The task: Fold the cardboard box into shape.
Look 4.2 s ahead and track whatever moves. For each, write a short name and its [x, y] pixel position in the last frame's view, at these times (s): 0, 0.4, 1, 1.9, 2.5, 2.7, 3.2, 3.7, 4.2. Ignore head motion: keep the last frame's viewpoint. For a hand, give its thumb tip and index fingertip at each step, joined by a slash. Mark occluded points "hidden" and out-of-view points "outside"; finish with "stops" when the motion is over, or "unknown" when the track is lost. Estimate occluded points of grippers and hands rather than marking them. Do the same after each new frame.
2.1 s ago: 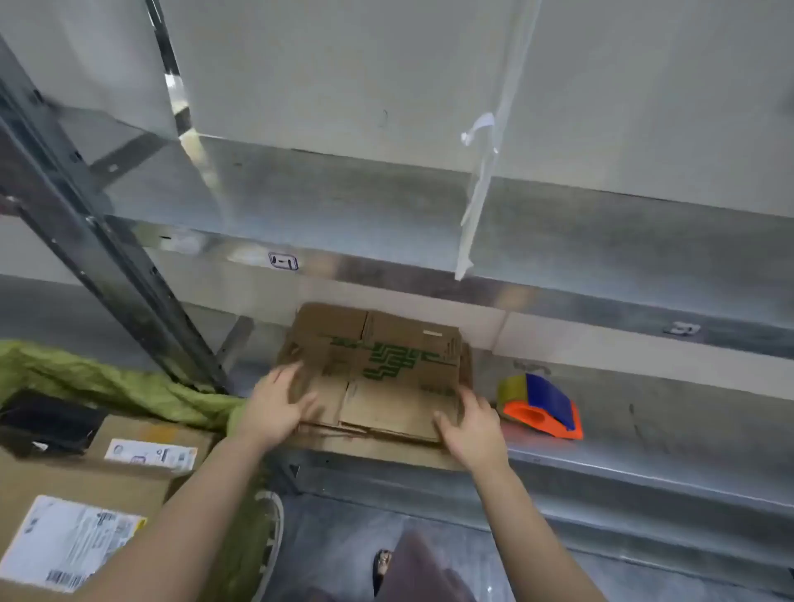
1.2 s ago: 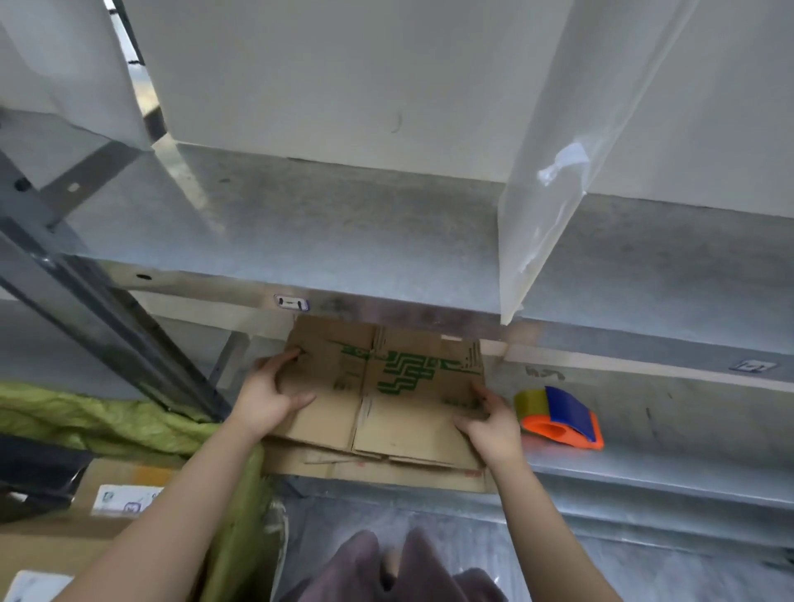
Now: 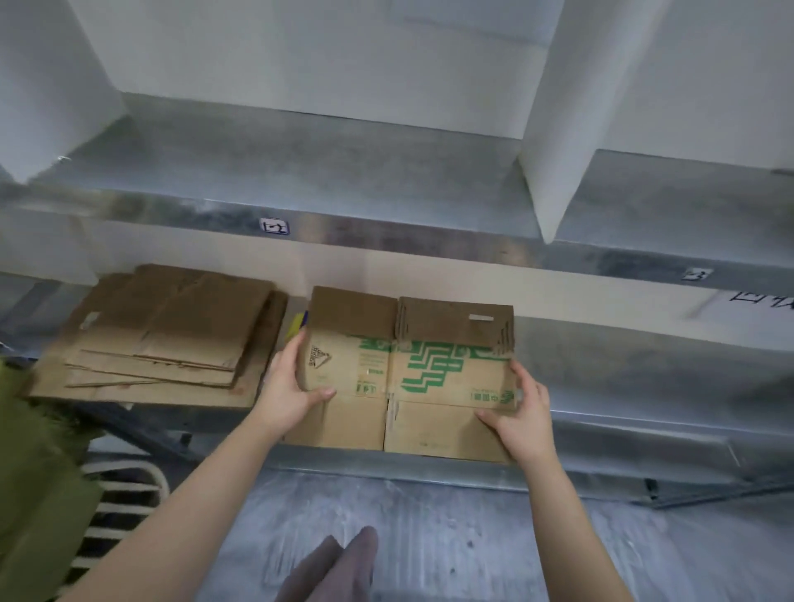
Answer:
cardboard box with green print: [403, 372] [468, 350] [515, 360] [504, 359] [508, 353] [509, 354] [505, 363] [507, 370] [496, 370]
left hand: [337, 392]/[306, 328] [396, 356]/[374, 309] [451, 359]/[416, 318] [494, 370]/[431, 298] [504, 383]/[465, 310] [492, 384]/[487, 331] [487, 358]/[462, 308] [484, 363]/[492, 306] [488, 379]/[471, 334]
right hand: [476, 411]/[509, 359] [540, 383]/[581, 342] [590, 385]/[623, 357] [569, 381]/[593, 362] [558, 378]/[573, 345] [556, 383]/[569, 348] [556, 377]/[583, 343] [563, 383]/[592, 321] [540, 381]/[547, 342]

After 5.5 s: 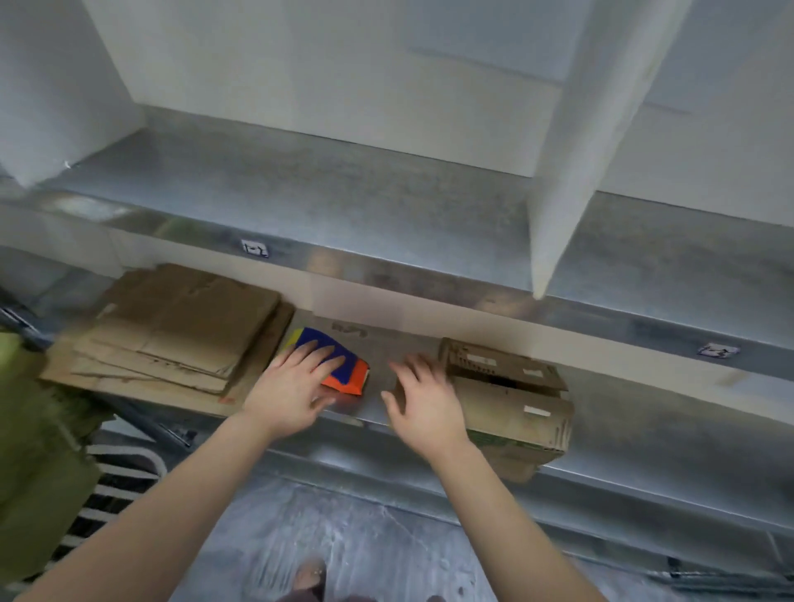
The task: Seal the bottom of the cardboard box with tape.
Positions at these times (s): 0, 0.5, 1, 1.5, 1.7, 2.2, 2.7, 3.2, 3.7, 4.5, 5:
blue and orange tape dispenser: [328, 362] [330, 362] [326, 362] [324, 372] [319, 368] [325, 364] [369, 358] [423, 359] [449, 370] stops
left hand: [338, 394]/[344, 352] [332, 377]/[343, 340] [327, 372]/[336, 353] [324, 390]/[335, 358] [309, 390]/[323, 349] [310, 391]/[327, 342] [356, 383]/[371, 333] [410, 384]/[418, 332] [440, 382]/[444, 340] [436, 386]/[438, 340] [437, 389]/[437, 341]
right hand: [386, 392]/[392, 361] [374, 396]/[388, 371] [379, 392]/[391, 369] [371, 394]/[386, 374] [370, 391]/[382, 376] [375, 375]/[371, 373] [439, 369]/[437, 370] [592, 390]/[591, 402] [591, 403]/[591, 413] [562, 412]/[570, 412] [529, 441]/[556, 391]

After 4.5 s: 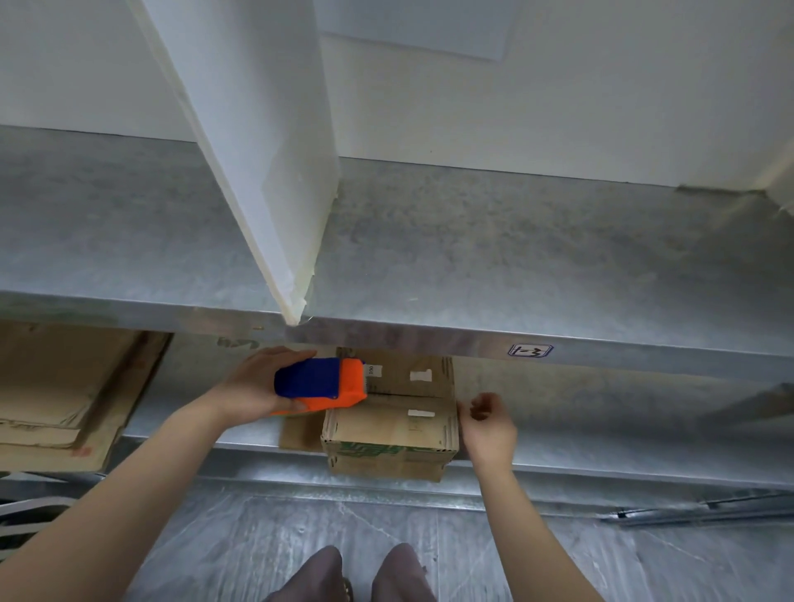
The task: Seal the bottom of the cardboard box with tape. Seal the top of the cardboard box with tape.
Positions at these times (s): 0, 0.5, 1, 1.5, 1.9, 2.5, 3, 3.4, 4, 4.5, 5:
blue and orange tape dispenser: [318, 382] [318, 384] [294, 387] [239, 388] [259, 406] [275, 406] [272, 399] [234, 406] [220, 408] stops
left hand: [312, 401]/[316, 347] [314, 404]/[315, 348] [290, 411]/[300, 356] [227, 410]/[240, 356] [252, 435]/[267, 370] [276, 421]/[276, 368] [271, 416]/[271, 363] [243, 418]/[244, 369] [352, 423]/[353, 377] [363, 425]/[351, 379] [367, 442]/[349, 387]
right hand: [458, 403]/[467, 401] [414, 445]/[449, 382] [412, 435]/[441, 377] [413, 438]/[441, 379] [412, 437]/[441, 380] [410, 435]/[438, 377] [409, 435]/[439, 377] [410, 437]/[439, 376] [410, 432]/[429, 383] [402, 433]/[419, 388] [428, 435]/[451, 384]

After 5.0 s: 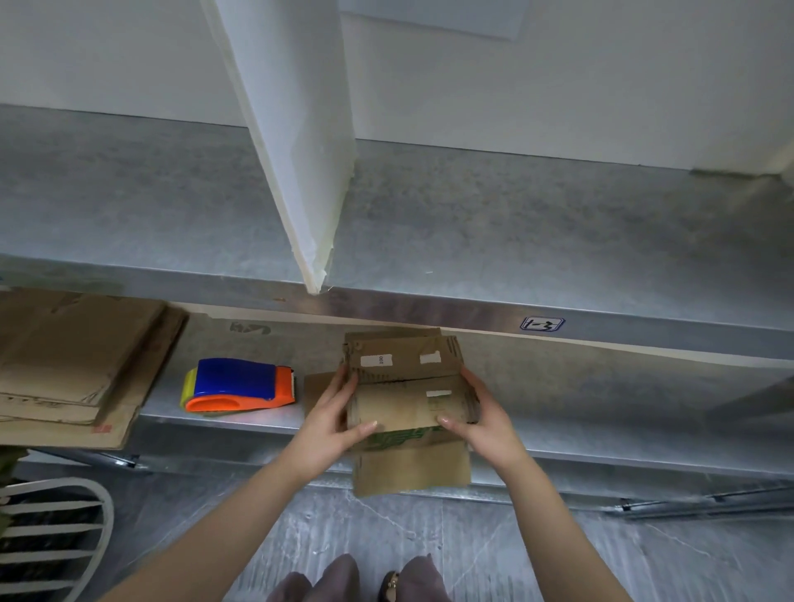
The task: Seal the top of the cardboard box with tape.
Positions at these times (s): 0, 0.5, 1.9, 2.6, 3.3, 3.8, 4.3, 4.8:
blue and orange tape dispenser: [237, 386] [237, 386] [237, 386] [245, 384] [230, 393] [189, 383] [191, 373] [229, 387]
left hand: [378, 422]/[360, 370] [372, 407]/[376, 351] [233, 418]/[236, 371] [239, 398]/[253, 359] [214, 411]/[237, 369] [171, 404]/[193, 361] [175, 377]/[193, 348] [194, 393]/[225, 353]
right hand: [437, 417]/[460, 369] [457, 415]/[502, 396] [289, 425]/[289, 389] [291, 407]/[308, 374] [298, 394]/[304, 378] [291, 397]/[299, 373] [277, 378]/[278, 353] [311, 390]/[303, 368]

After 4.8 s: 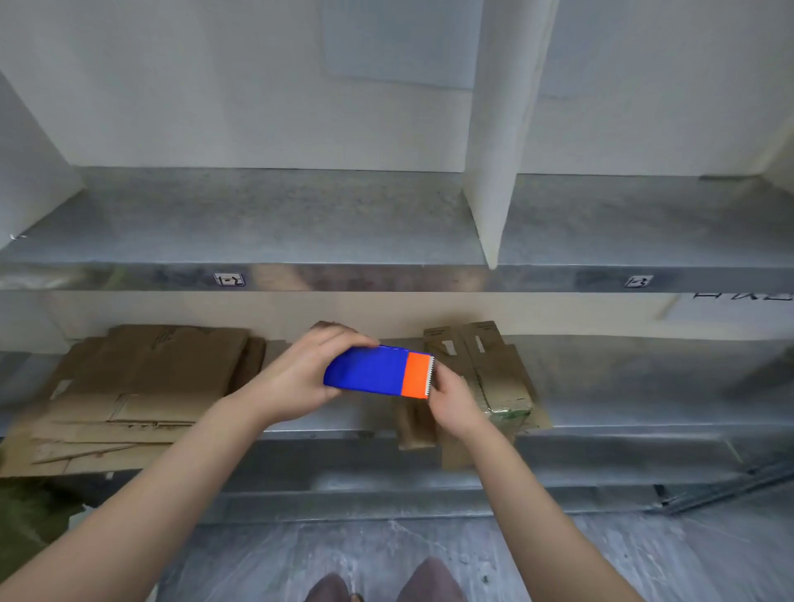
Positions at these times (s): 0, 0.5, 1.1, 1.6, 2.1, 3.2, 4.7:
blue and orange tape dispenser: [376, 372] [482, 414] [509, 403] [499, 374] [466, 408] [469, 401] [462, 406]
left hand: [346, 381]/[375, 343] [481, 427]/[465, 374] [510, 413]/[493, 362] [496, 384]/[487, 333] [459, 426]/[458, 370] [466, 421]/[463, 368] [461, 424]/[455, 373]
right hand: [419, 381]/[408, 364] [542, 420]/[532, 394] [522, 454]/[521, 403] [519, 402]/[524, 403] [545, 407]/[555, 408] [545, 406]/[548, 402] [524, 397]/[520, 380]

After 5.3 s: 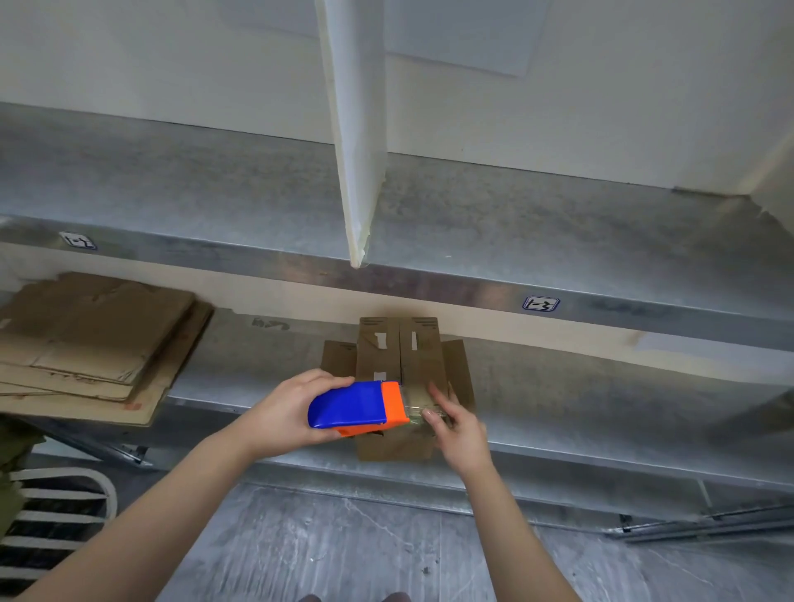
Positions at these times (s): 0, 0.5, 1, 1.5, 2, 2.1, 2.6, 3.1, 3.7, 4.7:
blue and orange tape dispenser: [356, 408] [342, 418] [351, 425] [326, 418] [270, 393] [266, 390] [251, 383] [291, 391] [294, 384] [241, 370]
left hand: [349, 432]/[357, 373] [324, 437]/[346, 380] [331, 442]/[346, 387] [303, 434]/[328, 377] [249, 408]/[279, 356] [246, 403]/[276, 354] [237, 397]/[267, 356] [288, 404]/[314, 366] [291, 403]/[307, 358] [356, 406]/[366, 365]
right hand: [421, 410]/[426, 383] [419, 406]/[425, 382] [422, 404]/[426, 379] [424, 404]/[426, 380] [412, 399]/[418, 376] [409, 399]/[415, 376] [409, 398]/[417, 375] [409, 398]/[416, 373] [410, 397]/[418, 372] [408, 414]/[418, 381]

